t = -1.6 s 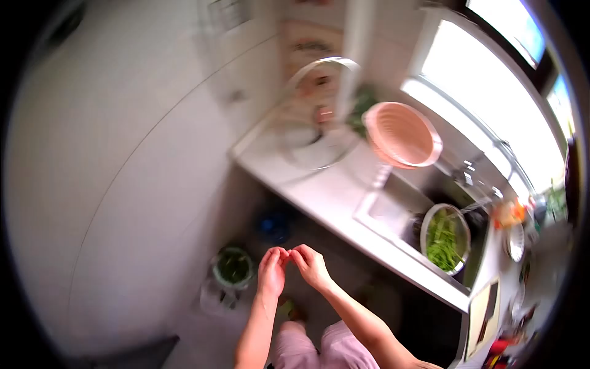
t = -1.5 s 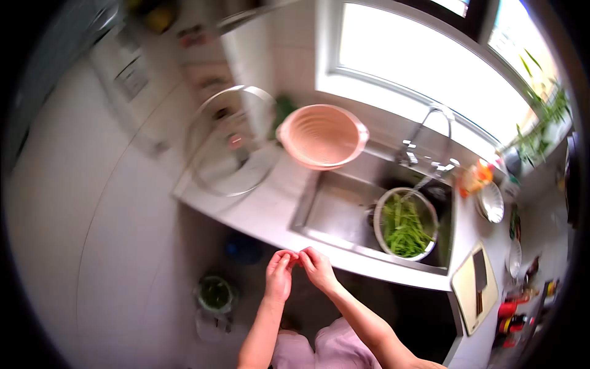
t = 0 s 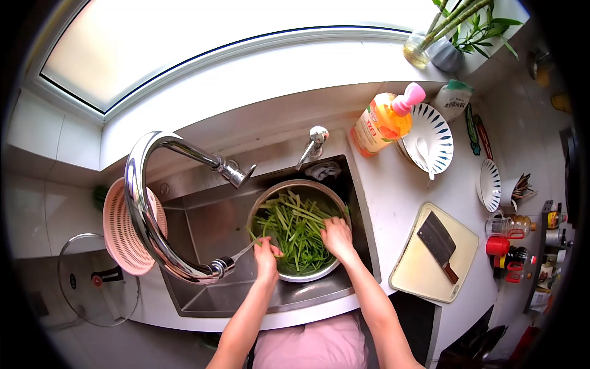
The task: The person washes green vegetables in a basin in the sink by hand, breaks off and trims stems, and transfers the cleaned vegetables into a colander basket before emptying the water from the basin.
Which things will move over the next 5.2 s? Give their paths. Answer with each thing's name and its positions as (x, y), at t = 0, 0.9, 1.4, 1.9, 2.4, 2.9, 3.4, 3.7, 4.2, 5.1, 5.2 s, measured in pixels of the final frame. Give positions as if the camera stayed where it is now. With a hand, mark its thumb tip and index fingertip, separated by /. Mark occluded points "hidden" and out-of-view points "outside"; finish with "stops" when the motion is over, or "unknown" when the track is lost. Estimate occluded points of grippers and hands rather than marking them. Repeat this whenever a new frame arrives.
single green vegetable stem: hidden hidden hidden hidden hidden hidden hidden (291, 221) (283, 234) (289, 242) (287, 242)
left hand: (267, 238)/(272, 238) (286, 234)/(282, 230) (290, 227)/(274, 224) (275, 241)/(266, 234) (301, 229)/(294, 224) (278, 236)/(269, 229) (293, 204)/(289, 207) (293, 220)/(289, 224) (272, 234)/(274, 237) (283, 246)/(286, 246) (282, 246)/(286, 245)
right hand: (323, 231)/(325, 222) (315, 211)/(319, 205) (308, 211)/(311, 196) (321, 215)/(321, 205) (327, 221)/(327, 212) (303, 215)/(306, 213) (318, 214)/(316, 207) (298, 226)/(296, 219) (299, 237)/(297, 233) stops

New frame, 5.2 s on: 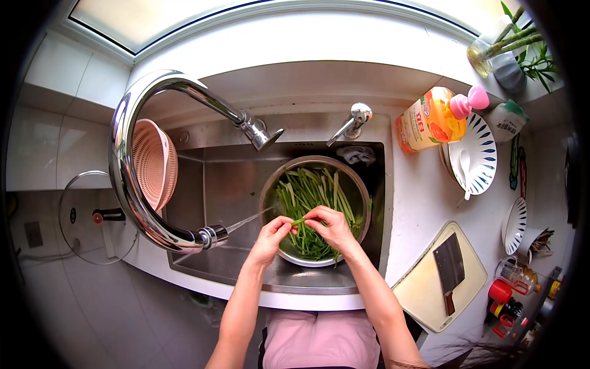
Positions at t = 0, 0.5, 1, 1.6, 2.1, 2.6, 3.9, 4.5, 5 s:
single green vegetable stem: (298, 222) (294, 226) (296, 227) (294, 224) (297, 226) (305, 234) hidden hidden hidden
left hand: (292, 225)/(296, 225) (290, 228)/(294, 227) (290, 232)/(289, 226) (292, 225)/(292, 225) (293, 230)/(297, 227) (269, 238)/(276, 235) (171, 317)/(172, 316) (208, 293)/(210, 292) (290, 220)/(277, 212)
right hand: (308, 223)/(308, 218) (299, 227)/(298, 224) (306, 230)/(308, 227) (299, 227)/(299, 224) (305, 225)/(300, 223) (311, 228)/(305, 226) (170, 318)/(171, 317) (211, 289)/(208, 285) (340, 202)/(347, 193)

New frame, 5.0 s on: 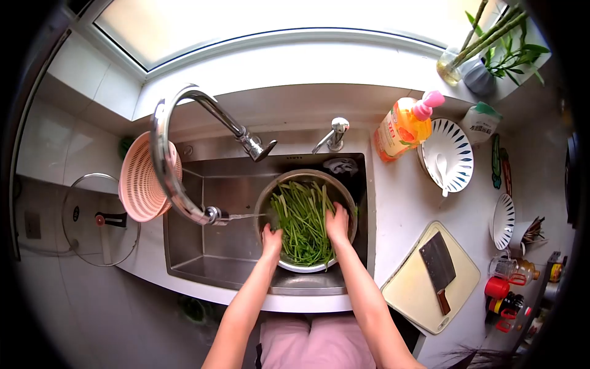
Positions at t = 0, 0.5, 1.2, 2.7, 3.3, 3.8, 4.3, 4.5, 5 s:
bunch of green vegetable stalks: (303, 221) (303, 223) (297, 231) (300, 220) (298, 222) (295, 225) (295, 223) (289, 221) (290, 220)
round steel basin: (306, 220) (306, 220) (306, 220) (306, 220) (306, 220) (306, 220) (306, 220) (294, 220) (293, 219)
left hand: (282, 228)/(271, 223) (296, 218)/(296, 214) (288, 222)/(269, 216) (288, 228)/(268, 221) (302, 232)/(286, 221) (289, 225)/(269, 214) (272, 218)/(266, 215) (262, 206)/(261, 208) (276, 219)/(272, 211)
right hand: (328, 210)/(334, 203) (317, 207)/(320, 203) (301, 219)/(298, 205) (329, 184)/(331, 181) (300, 215)/(309, 202) (294, 221)/(296, 200) (297, 219)/(304, 203) (296, 219)/(299, 201) (304, 208)/(307, 195)

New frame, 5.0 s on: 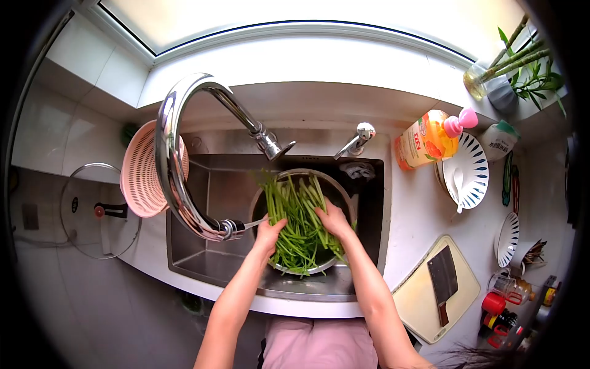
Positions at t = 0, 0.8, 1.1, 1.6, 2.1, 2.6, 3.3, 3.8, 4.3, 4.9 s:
left hand: (286, 220)/(282, 212) (289, 213)/(279, 206) (295, 198)/(288, 198) (298, 221)/(303, 215) (287, 226)/(294, 219) (307, 203)/(302, 203) (293, 217)/(291, 214) (293, 215)/(292, 211) (291, 218)/(288, 214) (306, 210)/(302, 205)
right hand: (316, 211)/(319, 197) (300, 222)/(310, 197) (300, 225)/(308, 206) (303, 209)/(308, 198) (318, 197)/(322, 190) (330, 206)/(330, 194) (317, 197)/(320, 192) (315, 203)/(322, 192) (305, 215)/(305, 196) (312, 202)/(310, 206)

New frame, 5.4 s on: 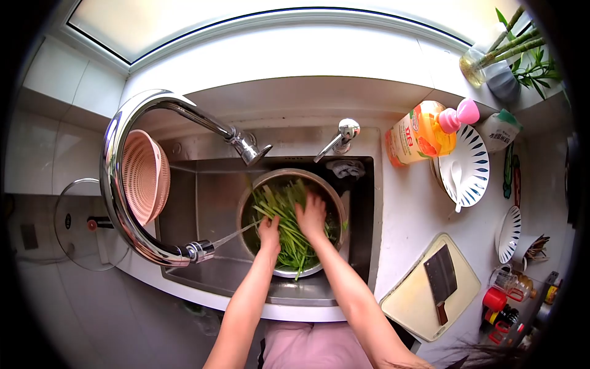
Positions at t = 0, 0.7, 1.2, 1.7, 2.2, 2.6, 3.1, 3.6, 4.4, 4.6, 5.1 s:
pink plastic colander: (140, 177) (140, 177) (140, 177) (140, 177) (206, 221) (203, 218) stops
left hand: (277, 217)/(274, 212) (295, 229)/(289, 213) (286, 236)/(286, 224) (142, 217)/(163, 216) (227, 249)/(231, 241) (224, 252)/(227, 247) (240, 253)/(253, 251) (281, 212)/(274, 210) (283, 229)/(287, 231) (275, 221)/(278, 223) (253, 217)/(250, 210)
right hand: (301, 206)/(310, 190) (307, 209)/(316, 195) (304, 212)/(314, 194) (296, 219)/(301, 202) (315, 207)/(323, 196) (322, 206)/(329, 196) (321, 211)/(329, 197) (302, 214)/(318, 200) (295, 217)/(295, 212) (291, 231)/(295, 231) (317, 228)/(315, 225)

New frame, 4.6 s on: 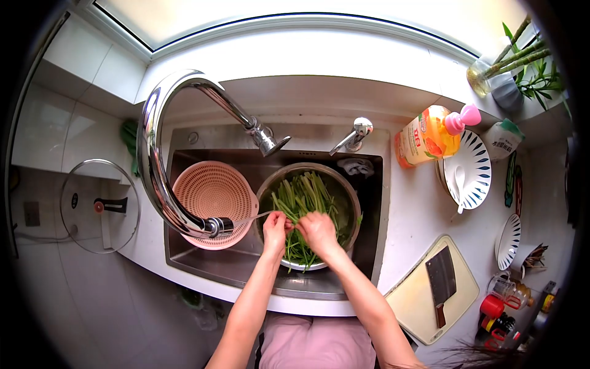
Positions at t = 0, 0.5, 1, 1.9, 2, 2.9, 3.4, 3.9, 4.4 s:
left hand: (285, 214)/(287, 216) (263, 209)/(261, 202) (286, 245)/(285, 241) (308, 221)/(306, 212) (306, 223)/(304, 214) (308, 206)/(306, 202) (302, 212)/(300, 202) (301, 224)/(298, 211) (292, 203)/(300, 202)
right hand: (301, 224)/(304, 223) (326, 221)/(324, 219) (313, 252)/(323, 251) (331, 236)/(335, 232) (326, 225)/(330, 212) (315, 202)/(327, 191) (323, 201)/(330, 185) (307, 211)/(309, 194) (310, 205)/(314, 190)

